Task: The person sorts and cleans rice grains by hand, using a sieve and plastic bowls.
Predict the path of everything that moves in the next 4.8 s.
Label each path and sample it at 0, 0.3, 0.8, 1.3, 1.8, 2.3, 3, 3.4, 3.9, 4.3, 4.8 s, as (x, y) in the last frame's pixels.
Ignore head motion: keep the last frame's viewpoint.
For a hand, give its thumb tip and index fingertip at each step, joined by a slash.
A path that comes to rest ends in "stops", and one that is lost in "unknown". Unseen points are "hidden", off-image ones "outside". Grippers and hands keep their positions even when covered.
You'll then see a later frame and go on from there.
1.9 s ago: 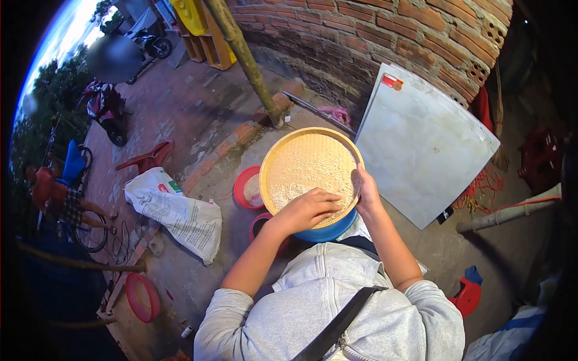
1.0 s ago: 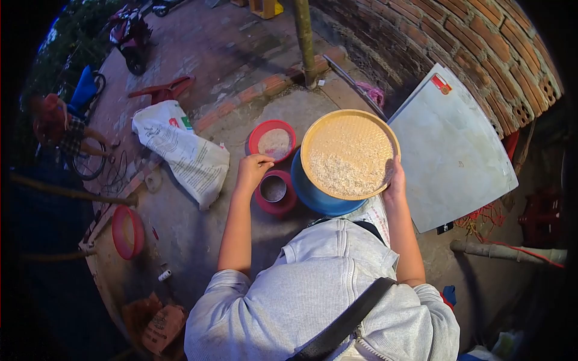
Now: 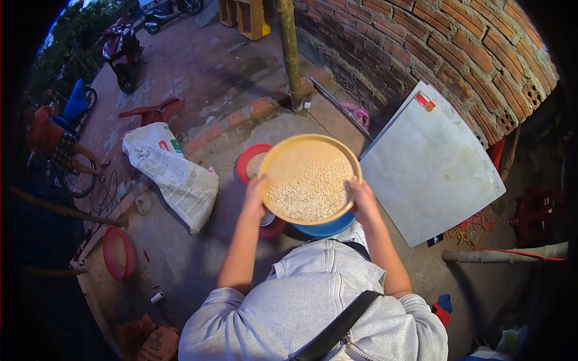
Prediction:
round yellow woven sieve with rice: (310, 179) (327, 176) (313, 179) (321, 176) (318, 175) (322, 182) (264, 194) (243, 207) (195, 235) (195, 238) (278, 188)
left hand: (267, 174)/(274, 173) (283, 176)/(290, 174) (270, 173)/(279, 171) (275, 175)/(281, 170) (274, 175)/(276, 167) (276, 186)/(279, 179) (230, 216)/(232, 210) (217, 233)/(218, 227) (182, 266)/(182, 260) (181, 267)/(180, 262) (242, 201)/(242, 196)
right hand: (359, 176)/(352, 177) (373, 174)/(369, 177) (361, 177)/(357, 178) (366, 176)/(364, 173) (375, 167)/(377, 154) (325, 187)/(320, 174) (275, 228)/(268, 223) (245, 218)/(240, 216) (251, 194)/(246, 192) (258, 212)/(251, 202) (322, 167)/(311, 171)

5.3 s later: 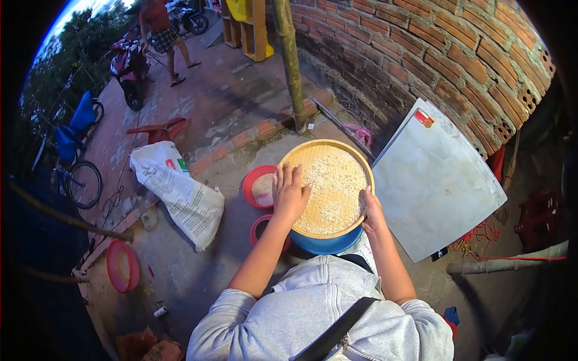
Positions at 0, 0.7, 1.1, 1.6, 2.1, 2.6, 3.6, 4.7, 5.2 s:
round yellow woven sieve with rice: (325, 188) (324, 197) (322, 196) (332, 192) (315, 199) (310, 207) (254, 221) (199, 256) (225, 244)
left hand: (307, 185)/(297, 165) (328, 220)/(335, 215) (282, 202)/(285, 197) (262, 224)/(251, 212) (274, 201)/(275, 192) (276, 215)/(277, 207) (225, 246)/(228, 240) (186, 289)/(186, 282) (200, 274)/(202, 266)
right hand: (369, 186)/(358, 184) (365, 191)/(356, 190) (360, 194)/(351, 193) (371, 197)/(364, 194) (360, 195)/(350, 196) (342, 192)/(338, 178) (268, 242)/(256, 235) (258, 220)/(249, 217) (261, 208)/(259, 213)

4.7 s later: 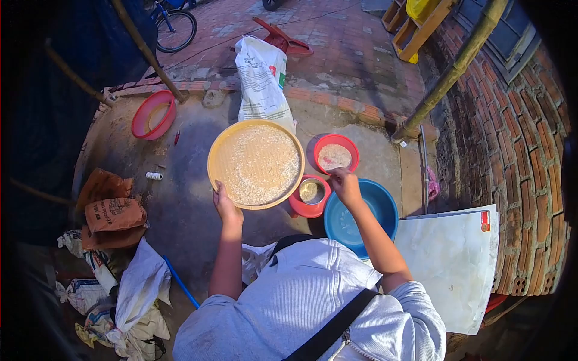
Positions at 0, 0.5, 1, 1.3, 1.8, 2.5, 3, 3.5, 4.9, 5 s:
round yellow woven sieve with rice: (256, 164) (292, 174) (373, 186) (394, 200) (400, 208) (397, 203) (389, 199) stops
left hand: (219, 181)/(222, 175) (247, 181)/(252, 174) (337, 165)/(338, 158) (384, 177)/(393, 161) (406, 248)/(419, 240) (358, 175)/(360, 173) (358, 167)/(361, 164) (419, 216)/(426, 206) (353, 176)/(359, 180) (354, 173)/(361, 176)
right hand: (334, 180)/(330, 171) (352, 174)/(339, 175) (413, 207)/(407, 197) (432, 226)/(427, 216) (432, 237)/(429, 228) (426, 232)/(422, 223) (420, 226)/(417, 218) stops

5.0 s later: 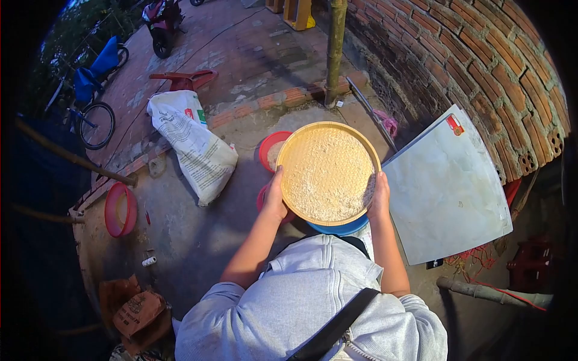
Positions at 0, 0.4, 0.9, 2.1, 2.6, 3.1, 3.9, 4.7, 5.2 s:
round yellow woven sieve with rice: (329, 173) (324, 175) (330, 175) (319, 178) (222, 181) (200, 204) (336, 166) (348, 169) (350, 166)
left hand: (282, 168)/(294, 165) (283, 167)/(289, 164) (288, 165)/(293, 161) (278, 181)/(282, 177) (194, 206)/(195, 201) (183, 230)/(180, 226) (305, 166)/(290, 142) (338, 189)/(339, 184) (276, 174)/(276, 171)
right hand: (380, 172)/(372, 167) (370, 177)/(365, 175) (374, 180)/(370, 178) (315, 205)/(310, 202) (299, 158)/(295, 154) (279, 186)/(269, 175) (381, 169)/(367, 167) (389, 179)/(378, 174) (390, 178)/(380, 172)

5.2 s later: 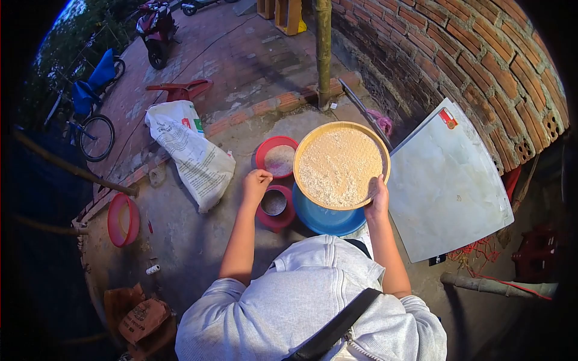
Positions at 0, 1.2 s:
left hand: (270, 178)/(269, 175) (324, 194)/(331, 185)

